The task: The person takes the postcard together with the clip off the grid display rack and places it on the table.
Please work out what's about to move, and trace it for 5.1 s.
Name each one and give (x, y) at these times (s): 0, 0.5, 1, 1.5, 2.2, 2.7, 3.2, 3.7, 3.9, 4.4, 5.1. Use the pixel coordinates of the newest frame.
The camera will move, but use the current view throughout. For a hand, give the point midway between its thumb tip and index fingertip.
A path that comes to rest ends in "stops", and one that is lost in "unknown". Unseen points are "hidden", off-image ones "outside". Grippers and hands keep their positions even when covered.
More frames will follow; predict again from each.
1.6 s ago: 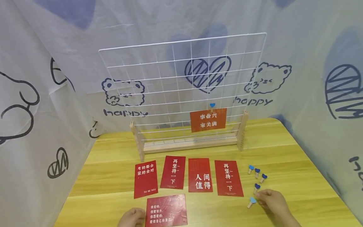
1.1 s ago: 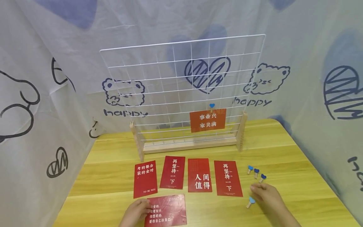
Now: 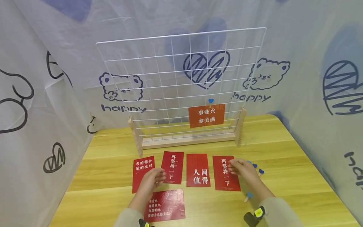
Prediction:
left hand: (163, 166) (168, 156) (171, 145) (175, 136) (180, 127) (182, 124) (185, 123) (188, 123) stops
right hand: (226, 159) (222, 148) (220, 137) (220, 122) (217, 108) (215, 102) (212, 100) (209, 99) stops

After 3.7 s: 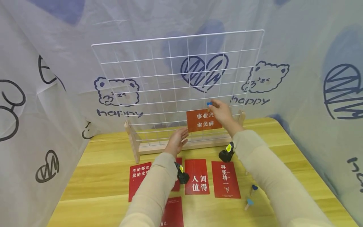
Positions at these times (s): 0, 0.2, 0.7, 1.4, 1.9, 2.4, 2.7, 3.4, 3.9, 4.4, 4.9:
orange-red postcard with white Chinese characters: (205, 120) (205, 120) (204, 122) (204, 122) (204, 125) (203, 127) (204, 131) (202, 143) (201, 155) (203, 167) (205, 180)
wooden clip with light blue heart: (209, 105) (209, 106) (209, 107) (211, 108) (213, 108) (214, 108) (215, 110) (223, 120) (229, 131) (236, 142) (244, 155)
left hand: (185, 127) (186, 126) (187, 128) (186, 128) (186, 129) (184, 132) (184, 136) (184, 148) (182, 158) (183, 169) (185, 181)
right hand: (207, 103) (207, 103) (205, 104) (206, 105) (210, 104) (211, 105) (212, 107) (220, 117) (226, 127) (235, 138) (243, 151)

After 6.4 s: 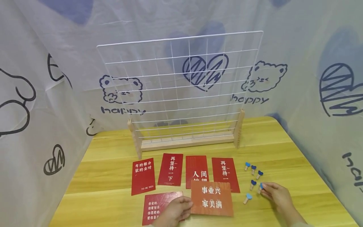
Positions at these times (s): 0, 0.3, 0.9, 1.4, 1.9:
orange-red postcard with white Chinese characters: (212, 198) (212, 200) (212, 208) stops
left hand: (192, 198) (192, 200) (191, 207) stops
right hand: (255, 180) (256, 182) (258, 185) stops

